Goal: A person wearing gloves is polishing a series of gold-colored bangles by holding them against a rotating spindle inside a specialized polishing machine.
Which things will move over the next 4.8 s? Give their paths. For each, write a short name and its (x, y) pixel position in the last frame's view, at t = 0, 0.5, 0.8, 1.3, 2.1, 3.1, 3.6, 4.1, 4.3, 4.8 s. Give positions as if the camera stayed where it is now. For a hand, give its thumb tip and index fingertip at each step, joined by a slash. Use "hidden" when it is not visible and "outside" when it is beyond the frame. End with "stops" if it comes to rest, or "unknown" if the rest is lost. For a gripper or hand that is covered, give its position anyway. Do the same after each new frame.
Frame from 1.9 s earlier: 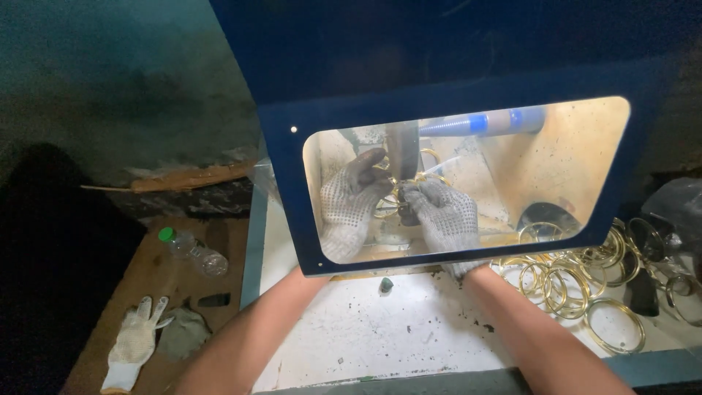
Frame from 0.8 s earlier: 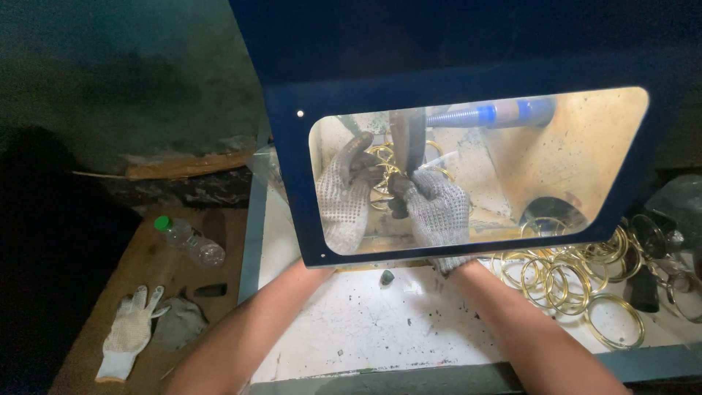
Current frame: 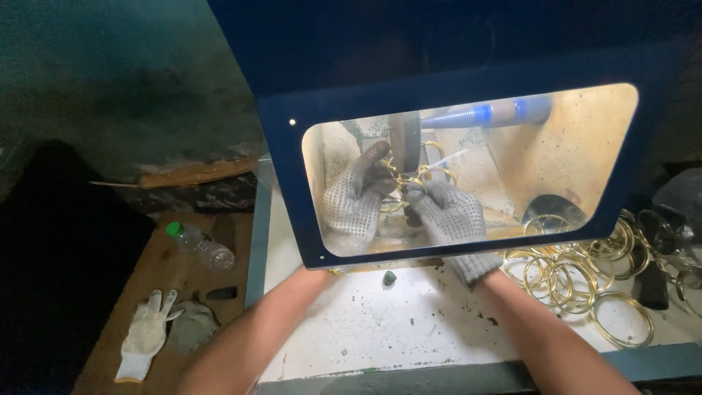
left hand: (395, 164)/(385, 142) (385, 156)/(375, 137) (371, 162)/(366, 132) (368, 164)/(366, 130) (393, 162)/(380, 153) (372, 162)/(363, 128) (382, 165)/(386, 150) (415, 151)/(402, 165) (405, 173)/(384, 134) (386, 163)/(370, 126)
right hand: (403, 188)/(409, 186) (398, 182)/(407, 175) (404, 177)/(414, 173) (399, 180)/(411, 178) (404, 192)/(409, 179) (403, 174)/(414, 178) (405, 180)/(407, 171) (406, 183)/(408, 172) (402, 186)/(411, 183) (402, 173)/(411, 169)

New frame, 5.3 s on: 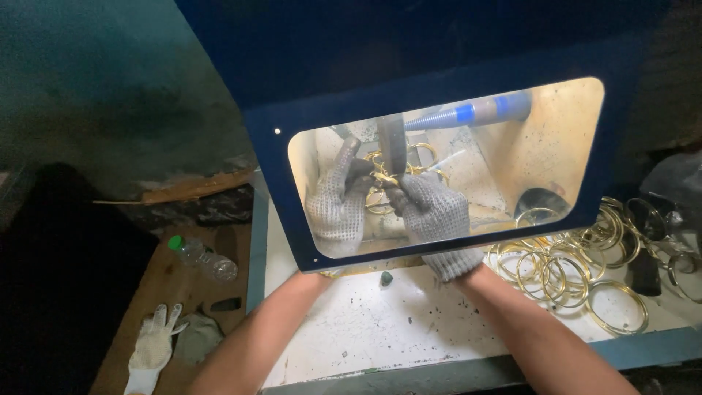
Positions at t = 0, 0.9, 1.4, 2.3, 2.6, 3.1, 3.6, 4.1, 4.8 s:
gold bangle: (385, 180) (391, 179) (384, 178) (396, 182) (393, 181) (390, 180) (385, 179) (388, 185) (391, 196)
left hand: (374, 174)/(355, 139) (376, 169)/(360, 135) (375, 166)/(354, 136) (395, 170)/(369, 140) (386, 171)/(363, 140) (375, 176)/(355, 137) (368, 169)/(349, 137) (378, 173)/(357, 142) (395, 172)/(374, 140)
right hand: (392, 189)/(396, 184) (394, 183)/(403, 173) (389, 178)/(400, 170) (401, 183)/(411, 176) (398, 185)/(405, 180) (396, 173)/(411, 171) (393, 175)/(404, 178) (377, 198)/(384, 192) (375, 214)/(378, 206)

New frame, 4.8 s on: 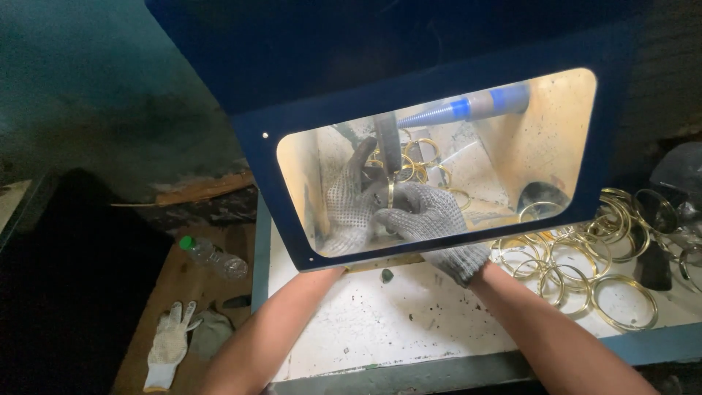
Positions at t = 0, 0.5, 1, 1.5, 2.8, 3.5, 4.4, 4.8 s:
left hand: (393, 169)/(373, 137) (377, 175)/(371, 134) (388, 171)/(369, 133) (387, 170)/(365, 132) (375, 170)/(364, 136) (376, 163)/(370, 136) (370, 172)/(364, 137) (322, 187)/(362, 137)
right hand: (375, 212)/(379, 204) (377, 197)/(384, 213) (374, 201)/(387, 209) (377, 200)/(391, 211) (379, 193)/(391, 214) (387, 187)/(394, 213) (397, 179)/(395, 211) (404, 177)/(397, 211)

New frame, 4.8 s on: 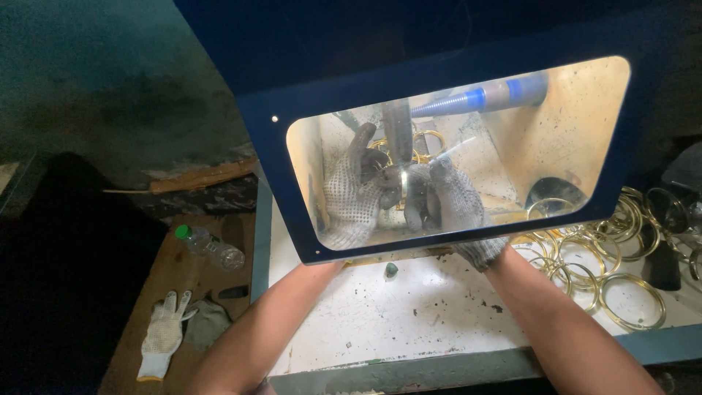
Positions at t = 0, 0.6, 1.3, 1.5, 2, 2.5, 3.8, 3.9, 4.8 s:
left hand: (330, 177)/(372, 127) (396, 171)/(371, 128) (392, 171)/(369, 128) (394, 170)/(370, 128) (396, 173)/(369, 129) (395, 170)/(369, 129) (396, 169)/(369, 129) (396, 169)/(369, 128) (389, 169)/(367, 130)
right hand: (414, 170)/(405, 205) (422, 164)/(404, 203) (433, 161)/(406, 202) (433, 162)/(414, 194) (431, 163)/(433, 193) (434, 160)/(427, 198) (436, 159)/(428, 199) (434, 158)/(426, 201) (431, 165)/(396, 204)

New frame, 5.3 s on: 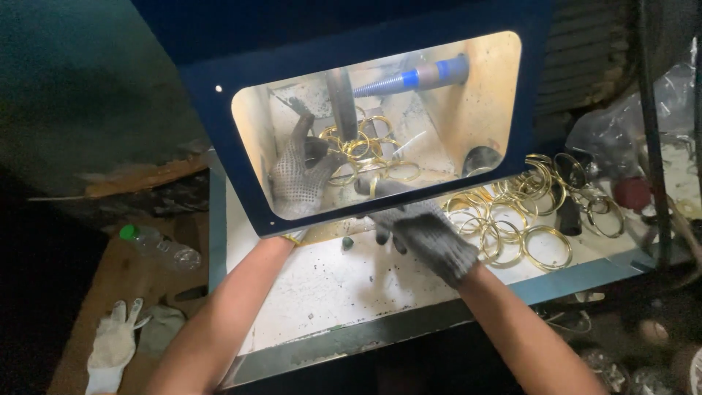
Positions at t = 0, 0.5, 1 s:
gold bangle: (375, 185) (544, 177) hidden
left hand: (347, 150)/(306, 116) (334, 144)/(312, 117) (332, 143)/(312, 118)
right hand: (360, 194)/(362, 207) (530, 188)/(531, 206) (511, 194)/(512, 202)

